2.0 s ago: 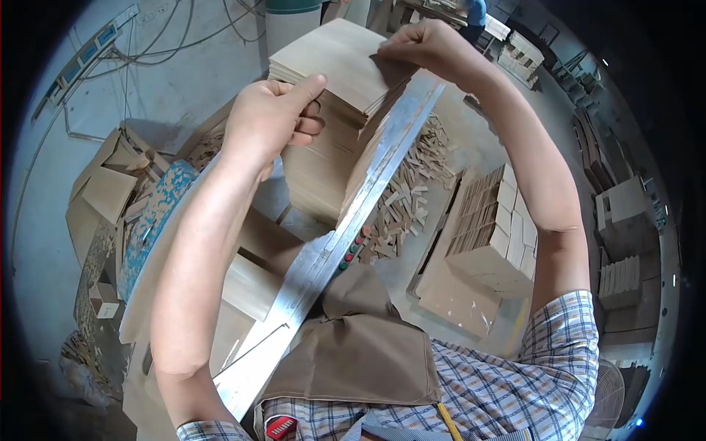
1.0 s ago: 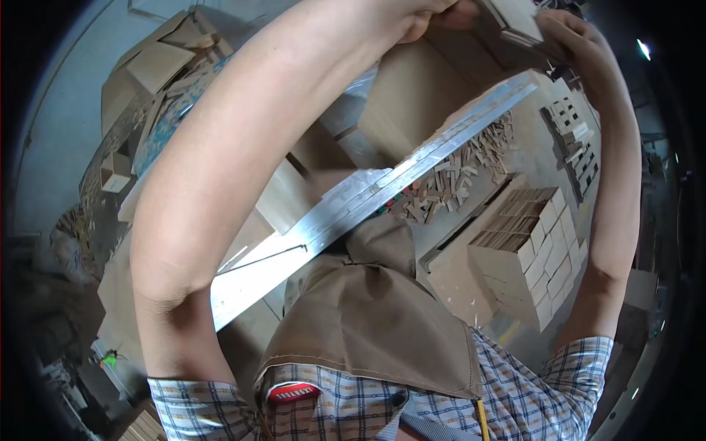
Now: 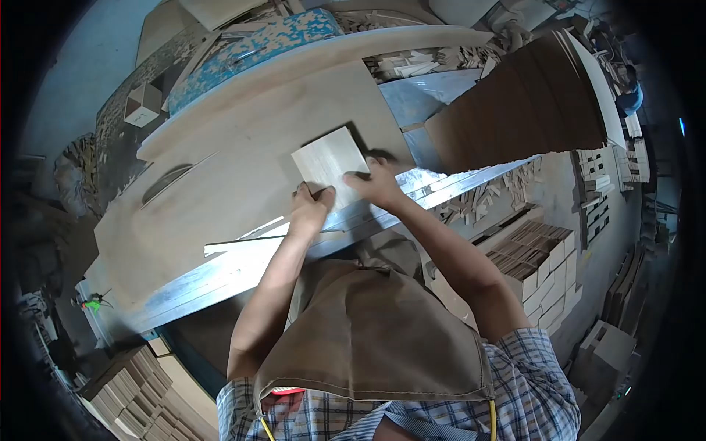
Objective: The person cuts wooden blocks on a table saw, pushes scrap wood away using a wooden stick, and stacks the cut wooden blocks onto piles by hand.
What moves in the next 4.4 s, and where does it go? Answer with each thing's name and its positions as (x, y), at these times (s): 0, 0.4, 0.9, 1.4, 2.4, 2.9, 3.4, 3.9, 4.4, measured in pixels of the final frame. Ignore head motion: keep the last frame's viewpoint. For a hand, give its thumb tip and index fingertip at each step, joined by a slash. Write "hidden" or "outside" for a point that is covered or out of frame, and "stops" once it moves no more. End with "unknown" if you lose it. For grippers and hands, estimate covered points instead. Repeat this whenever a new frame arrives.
stack of pale plywood sheets: (331, 165) (323, 166) (283, 172) (290, 163) (286, 161) (291, 166) (272, 191) (244, 169) (227, 136)
left hand: (333, 192)/(315, 189) (330, 194)/(321, 184) (285, 188)/(255, 159) (284, 184)/(252, 159) (280, 183)/(255, 167) (279, 189)/(254, 170) (239, 210)/(241, 198) (234, 199)/(251, 199) (225, 152)/(244, 162)
right hand: (348, 178)/(367, 156) (333, 171)/(350, 139) (309, 176)/(286, 151) (314, 176)/(322, 134) (309, 171)/(319, 136) (316, 169)/(320, 137) (298, 181)/(298, 167) (258, 164)/(266, 163) (229, 129)/(248, 136)

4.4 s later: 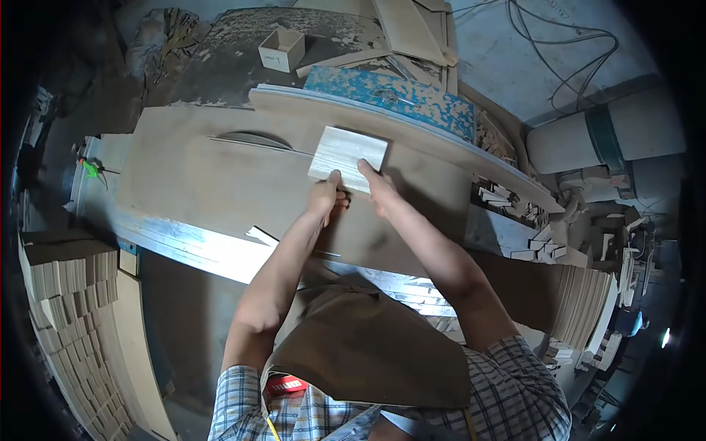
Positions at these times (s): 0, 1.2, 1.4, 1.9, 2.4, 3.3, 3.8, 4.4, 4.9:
stack of pale plywood sheets: (349, 159) (353, 143) (354, 143) (354, 144) (346, 146) (326, 141) (315, 140) (286, 134) (267, 131)
left hand: (338, 171)/(342, 188) (337, 154)/(334, 174) (342, 151)/(344, 172) (345, 156)/(345, 173) (355, 164)/(336, 167) (345, 164)/(313, 158) (336, 163)/(302, 157) (306, 155)/(273, 150) (231, 205)/(219, 198)
right hand: (361, 160)/(362, 171) (364, 155)/(368, 163) (367, 153)/(371, 160) (369, 155)/(371, 159) (381, 154)/(385, 147) (355, 137)/(336, 127) (346, 133)/(326, 124) (315, 125)/(295, 119) (296, 121)/(276, 117)

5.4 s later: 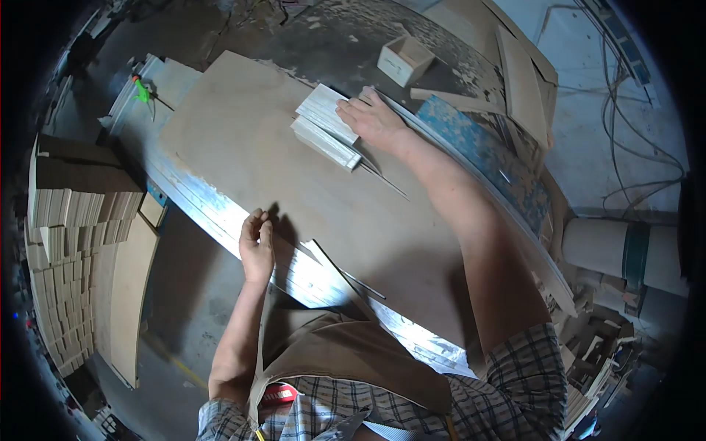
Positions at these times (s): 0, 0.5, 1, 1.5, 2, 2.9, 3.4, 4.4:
stack of pale plywood sheets: (330, 112) (226, 91) (188, 174) (168, 210) (34, 268) (29, 232) (29, 232) hidden
thin wooden push stick: (339, 279) (339, 279) (339, 279) (339, 279) hidden hidden (361, 281) (412, 285)
bunch of narrow plywood offcuts: (324, 144) (324, 144) (324, 144) (324, 144) (324, 144) (324, 144) (324, 144) (464, 230)
left hand: (266, 221)/(260, 210) (215, 212)/(213, 207) (191, 183)/(199, 192) (164, 227)/(174, 225) (35, 282)/(41, 274) (30, 254)/(39, 253) (191, 291)/(190, 285) (216, 264)/(221, 259)
right hand: (362, 124)/(339, 108) (249, 87)/(237, 83) (199, 165)/(211, 148) (182, 204)/(195, 201) (212, 270)/(212, 267) (295, 271)/(295, 259) (362, 299)/(369, 289) (420, 277)/(412, 277)

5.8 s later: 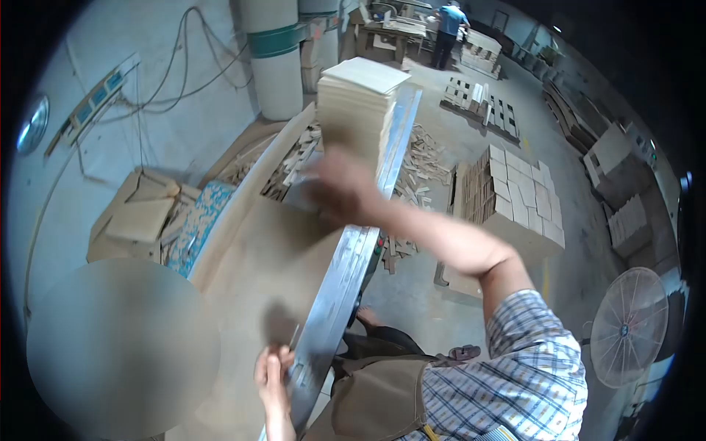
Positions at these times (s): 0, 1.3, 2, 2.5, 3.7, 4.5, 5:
stack of pale plywood sheets: (364, 79) hidden hidden (275, 279) (265, 309) (264, 309) (260, 318)
left hand: (270, 356)/(273, 345) (369, 80)/(359, 102) (331, 107)/(313, 116) (294, 322)/(266, 329) (275, 324)/(244, 328) (273, 326)/(250, 329) (267, 336)/(247, 335)
right hand: (313, 196)/(304, 176) (367, 72)/(368, 79) (341, 91)/(333, 91) (292, 279)/(274, 250) (284, 297)/(265, 272) (280, 299)/(265, 274) (267, 302)/(246, 278)

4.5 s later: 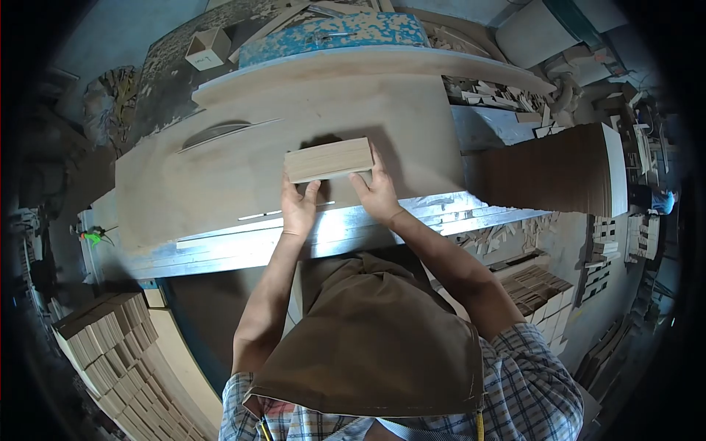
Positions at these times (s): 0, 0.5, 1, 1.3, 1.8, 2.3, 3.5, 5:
stack of pale plywood sheets: (329, 161) (316, 170) (308, 144) (302, 103) (296, 94) (297, 94) (288, 99) (231, 115)
left hand: (316, 183)/(294, 160) (302, 194)/(285, 167) (274, 148)/(278, 146) (292, 122)/(308, 137) (290, 104)/(306, 122) (290, 109)/(300, 122) (313, 108)/(283, 124) (248, 127)/(228, 138)
right hand: (353, 174)/(370, 140) (343, 171)/(354, 125) (319, 146)/(318, 145) (311, 103)/(315, 108) (303, 90)/(306, 98) (318, 96)/(329, 106) (317, 82)/(293, 81) (254, 94)/(232, 98)

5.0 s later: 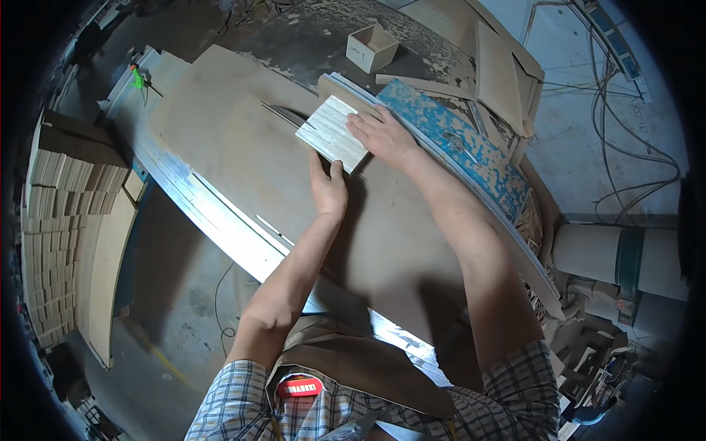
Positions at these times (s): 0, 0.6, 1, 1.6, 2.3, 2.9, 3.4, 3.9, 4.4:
stack of pale plywood sheets: (335, 133) (312, 119) (275, 85) (179, 119) (163, 160) (127, 292) (96, 238) (104, 206) (87, 222)
left hand: (338, 160)/(314, 148) (298, 151)/(285, 144) (237, 192)/(232, 181) (174, 138)/(178, 145) (154, 169)/(159, 169) (128, 301)/(131, 298) (91, 244)/(95, 243) (99, 212)/(105, 212) (92, 243)/(95, 239)
right hand: (369, 138)/(350, 121) (346, 121)/(327, 107) (300, 88)/(282, 81) (196, 116)/(189, 112) (159, 158)/(172, 162) (207, 287)/(207, 274) (209, 293)/(214, 282) (188, 273)/(193, 267) (269, 261)/(274, 253)

